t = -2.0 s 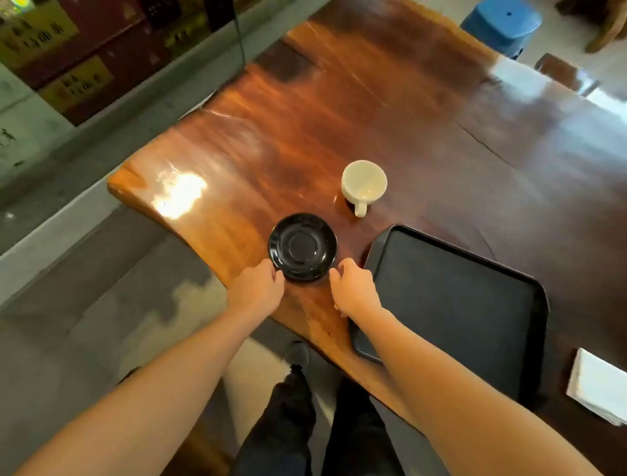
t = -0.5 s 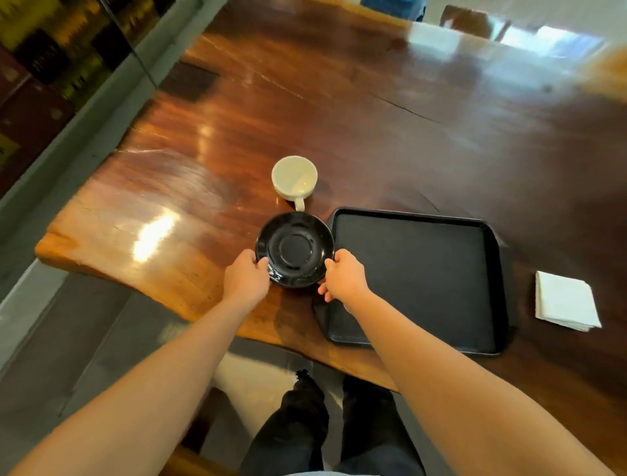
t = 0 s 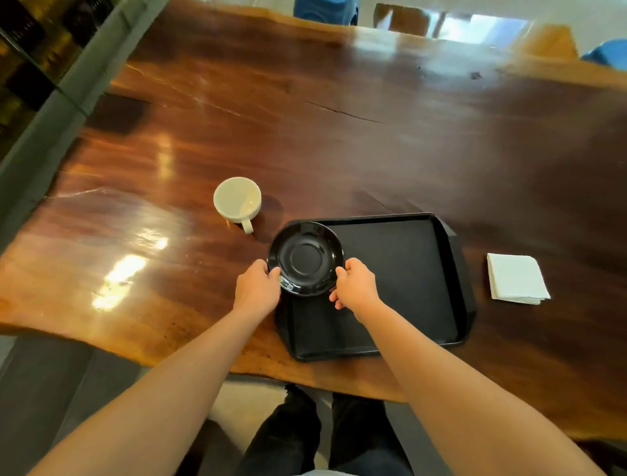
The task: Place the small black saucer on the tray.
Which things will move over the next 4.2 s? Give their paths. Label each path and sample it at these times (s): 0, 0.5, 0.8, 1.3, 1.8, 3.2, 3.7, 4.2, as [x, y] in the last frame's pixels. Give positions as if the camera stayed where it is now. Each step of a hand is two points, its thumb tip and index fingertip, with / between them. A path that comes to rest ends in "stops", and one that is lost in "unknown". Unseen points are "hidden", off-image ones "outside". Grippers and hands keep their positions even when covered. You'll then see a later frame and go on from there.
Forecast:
small black saucer: [306, 258] [331, 248] stops
left hand: [275, 266]/[270, 281] [301, 256]/[296, 270] [300, 256]/[295, 268] [298, 259]/[295, 270] [299, 259]/[297, 269] [292, 269]/[290, 277] [278, 285]/[281, 278] [279, 268]/[281, 264]
right hand: [340, 271]/[338, 273] [366, 263]/[362, 265] [363, 260]/[361, 264] [363, 265]/[359, 265] [356, 268]/[356, 268] [352, 256]/[358, 261] [357, 267]/[358, 268] [358, 275]/[361, 273]

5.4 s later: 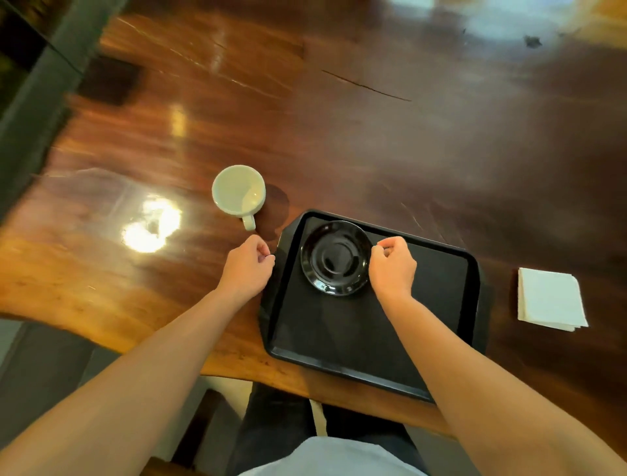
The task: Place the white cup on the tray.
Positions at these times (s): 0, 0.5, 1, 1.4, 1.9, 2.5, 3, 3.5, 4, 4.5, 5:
white cup: [239, 191] [239, 191] [241, 194] [236, 192] [256, 191] [427, 249] [454, 285] [441, 286] [432, 285] stops
left hand: [270, 254]/[269, 258] [215, 208]/[206, 194] [236, 216]/[216, 182] [244, 210]/[226, 175] [260, 219]/[244, 170] [422, 282]/[419, 224] [444, 314]/[444, 262] [434, 312]/[434, 265] [422, 309]/[428, 264] [417, 307]/[417, 262] [415, 309]/[412, 262]
right hand: [381, 251]/[376, 248] [279, 199]/[279, 177] [249, 214]/[260, 171] [235, 215]/[253, 175] [250, 213]/[272, 173] [416, 276]/[445, 233] [440, 307]/[470, 267] [430, 311]/[457, 270] [425, 312]/[448, 270] stops

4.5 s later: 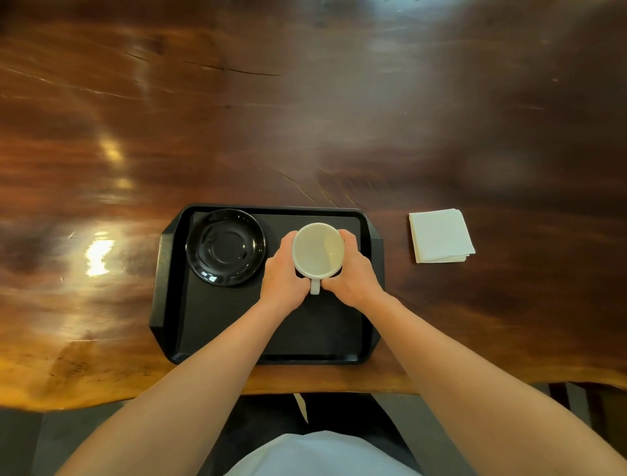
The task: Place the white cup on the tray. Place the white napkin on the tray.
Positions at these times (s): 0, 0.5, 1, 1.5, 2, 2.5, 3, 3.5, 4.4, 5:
folded white napkin: [441, 236] [441, 236] [441, 236] [441, 236] [441, 236] [441, 236] [437, 233] [436, 252] [381, 239] [284, 270]
left hand: [314, 276]/[303, 232] [313, 278]/[298, 233] [311, 276]/[295, 233] [299, 254]/[299, 235] [382, 246]/[391, 243] [419, 245]/[418, 240] [419, 235]/[402, 223] [423, 242]/[413, 236] [363, 230]/[357, 223] [274, 288]/[270, 273]
right hand: [318, 280]/[334, 233] [317, 280]/[334, 230] [319, 279]/[337, 225] [361, 263]/[366, 237] [429, 253]/[429, 240] [472, 249]/[477, 240] [462, 244]/[459, 242] [456, 256]/[450, 252] [397, 248]/[390, 235] [301, 288]/[295, 273]

